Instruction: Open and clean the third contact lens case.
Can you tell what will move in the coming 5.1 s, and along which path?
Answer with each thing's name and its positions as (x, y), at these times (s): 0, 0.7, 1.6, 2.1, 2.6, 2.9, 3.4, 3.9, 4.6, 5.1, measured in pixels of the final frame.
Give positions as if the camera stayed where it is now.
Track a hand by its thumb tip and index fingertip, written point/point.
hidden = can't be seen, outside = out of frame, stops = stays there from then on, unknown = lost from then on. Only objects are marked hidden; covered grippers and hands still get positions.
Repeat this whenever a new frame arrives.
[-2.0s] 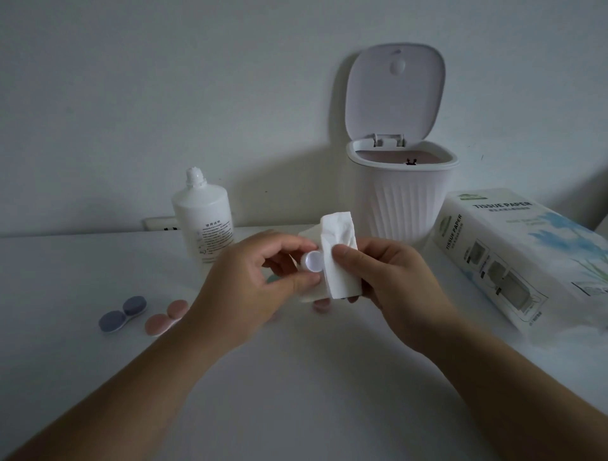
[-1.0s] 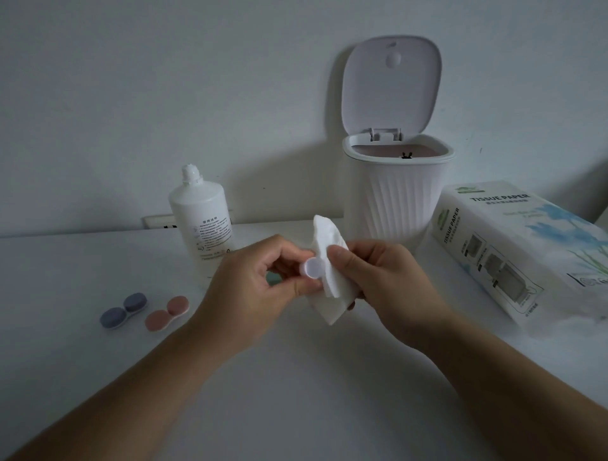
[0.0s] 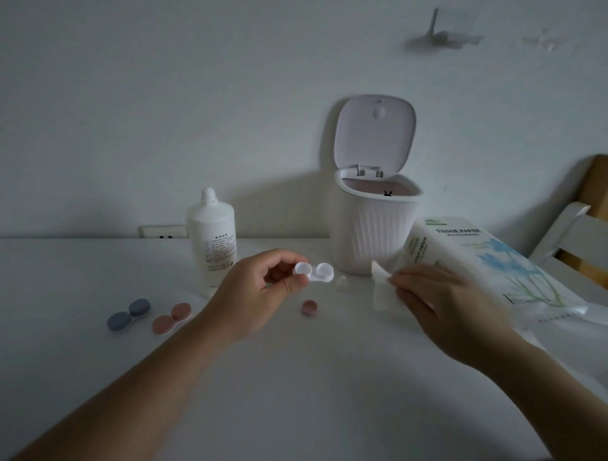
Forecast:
white contact lens case base: (313, 272) (309, 271) (309, 278) (308, 280) (308, 277) (309, 276) (309, 280) (305, 290) (304, 292) (304, 295)
white tissue: (386, 288) (386, 341) stops
white lens solution bottle: (213, 240) (213, 240) (213, 246) (219, 247) (232, 250) (238, 258) (240, 264) (236, 264) stops
left hand: (307, 275)/(309, 265) (307, 268)/(304, 263) (218, 249)/(204, 225) (236, 271)/(214, 233) (234, 281)/(227, 231) (232, 290)/(237, 237) (224, 288)/(237, 240) (215, 280)/(234, 237) (204, 277)/(232, 236) (200, 281)/(232, 237)
right hand: (401, 285)/(390, 281) (317, 278)/(313, 268) (314, 287)/(315, 273) (314, 289)/(311, 282) (320, 287)/(310, 270) (323, 287)/(310, 271) (316, 290)/(313, 278) (313, 299)/(309, 285) (313, 300)/(309, 289) (313, 301)/(310, 292)

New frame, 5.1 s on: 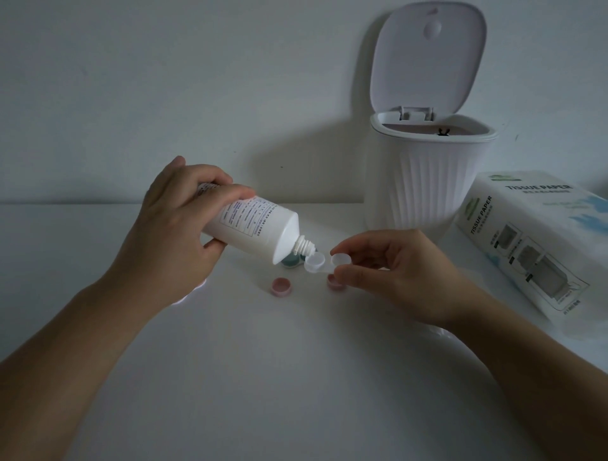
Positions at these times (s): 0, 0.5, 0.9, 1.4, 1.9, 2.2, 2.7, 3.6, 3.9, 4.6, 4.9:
white contact lens case base: (328, 263) (327, 263) (326, 264) (326, 263) (326, 260) (328, 258) (327, 258) (333, 276) (329, 298) (327, 315) (327, 314)
white lens solution bottle: (245, 222) (247, 224) (247, 225) (247, 222) (247, 220) (246, 219) (246, 218) (241, 202) (244, 206) (249, 214) (239, 212)
left hand: (209, 246)/(242, 193) (210, 242)/(243, 194) (208, 240)/(242, 195) (210, 236)/(244, 191) (211, 237)/(244, 192) (213, 235)/(241, 191) (213, 234)/(241, 190) (251, 239)/(229, 178) (251, 242)/(231, 184) (255, 246)/(243, 196) (247, 244)/(230, 190)
right hand: (339, 272)/(335, 261) (336, 274)/(332, 260) (334, 275)/(333, 263) (335, 272)/(332, 260) (338, 269)/(333, 259) (340, 266)/(335, 255) (339, 266)/(333, 256) (345, 285)/(341, 272) (342, 306)/(332, 287) (342, 313)/(349, 300) (343, 310)/(361, 303)

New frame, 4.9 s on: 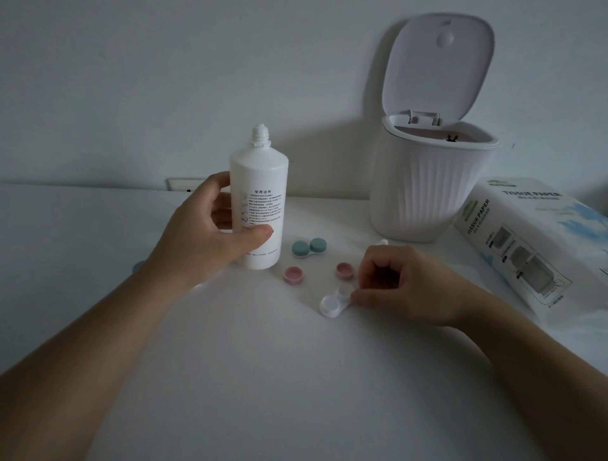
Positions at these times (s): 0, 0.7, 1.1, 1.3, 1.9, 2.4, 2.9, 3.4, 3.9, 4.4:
white contact lens case base: (337, 301) (323, 299) (321, 298) (324, 298) (330, 288) (346, 261) (345, 257) (342, 259) (341, 261) (339, 263)
white lens solution bottle: (259, 202) (256, 204) (257, 202) (257, 202) (256, 202) (262, 207) (264, 217) (268, 219) stops
left hand: (267, 233)/(251, 182) (288, 232)/(242, 186) (267, 233)/(252, 180) (285, 234)/(244, 184) (279, 231)/(251, 194) (263, 244)/(258, 186) (255, 242)/(259, 191) (247, 236)/(262, 191) (245, 232)/(262, 191) (242, 228)/(261, 191)
right hand: (352, 298)/(369, 292) (329, 323)/(330, 291) (327, 317)/(333, 295) (334, 309)/(336, 294) (338, 297)/(339, 284) (351, 273)/(350, 257) (351, 267)/(351, 257) (345, 272)/(350, 261) stops

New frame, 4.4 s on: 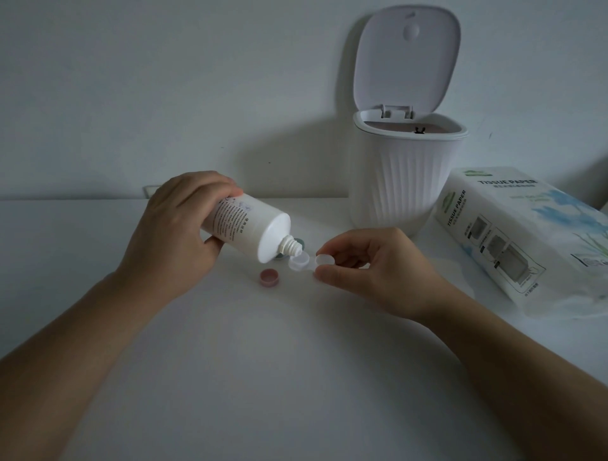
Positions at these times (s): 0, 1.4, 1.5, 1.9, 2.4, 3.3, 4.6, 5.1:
white lens solution bottle: (241, 223) (239, 218) (240, 218) (239, 218) (243, 216) (218, 196) (217, 190) (217, 190)
left hand: (216, 233)/(231, 194) (202, 222)/(229, 189) (202, 223)/(230, 190) (204, 222)/(229, 191) (227, 235)/(233, 187) (241, 222)/(215, 198) (304, 278)/(297, 238) (303, 277)/(300, 266)

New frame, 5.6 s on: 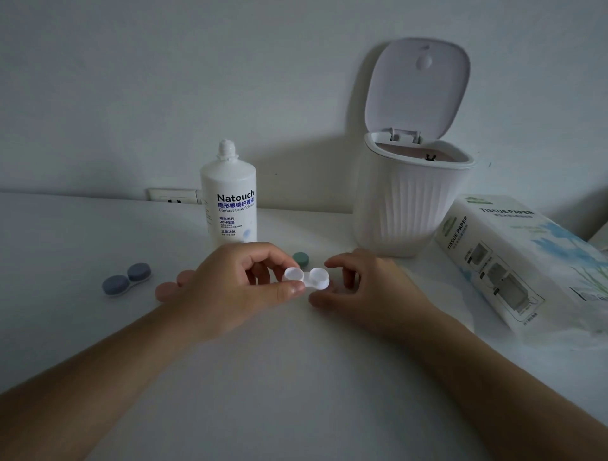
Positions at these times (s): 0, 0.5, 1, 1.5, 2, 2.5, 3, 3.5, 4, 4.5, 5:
pink lens case cap: hidden (341, 269) (340, 258) (321, 276) (322, 282) (320, 275) (320, 272) (321, 274) stops
right hand: (316, 295)/(324, 270) (336, 272)/(336, 272) (337, 259)/(344, 254) (321, 281)/(311, 260) (316, 295)/(314, 277) (315, 281)/(316, 275) (316, 277)/(317, 270) (320, 275)/(313, 271) (317, 293)/(327, 264) (317, 284)/(315, 256) (318, 285)/(318, 275)

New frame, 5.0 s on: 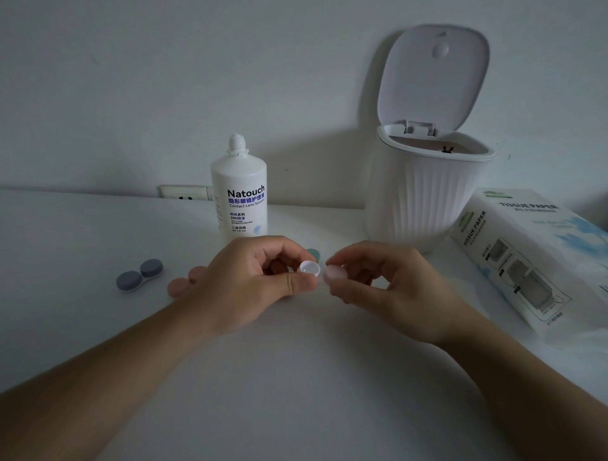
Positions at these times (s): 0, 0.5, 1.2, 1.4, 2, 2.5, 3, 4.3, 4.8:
white contact lens case base: (321, 273) (321, 277) (330, 280) (329, 281) (325, 285) (327, 278) (326, 279) (323, 285) (317, 297)
pink lens case cap: (335, 274) (335, 276) (344, 278) (343, 280) (339, 282) (340, 275) (338, 277) (335, 282) (329, 294)
pink lens case cap: hidden hidden (284, 286) (283, 284) (304, 263) (316, 272) (313, 274) (310, 281) (304, 294)
left hand: (318, 277)/(317, 267) (320, 285)/(313, 273) (295, 289)/(296, 271) (293, 287)/(297, 274) (312, 269)/(299, 260) (319, 282)/(312, 263) (318, 290)/(312, 259) (321, 298)/(305, 285) (315, 310)/(312, 294)
right hand: (329, 281)/(330, 272) (330, 286)/(328, 278) (339, 284)/(336, 278) (339, 286)/(336, 279) (334, 292)/(331, 284) (333, 283)/(331, 274) (332, 285)/(330, 277) (330, 292)/(325, 280) (324, 308)/(321, 293)

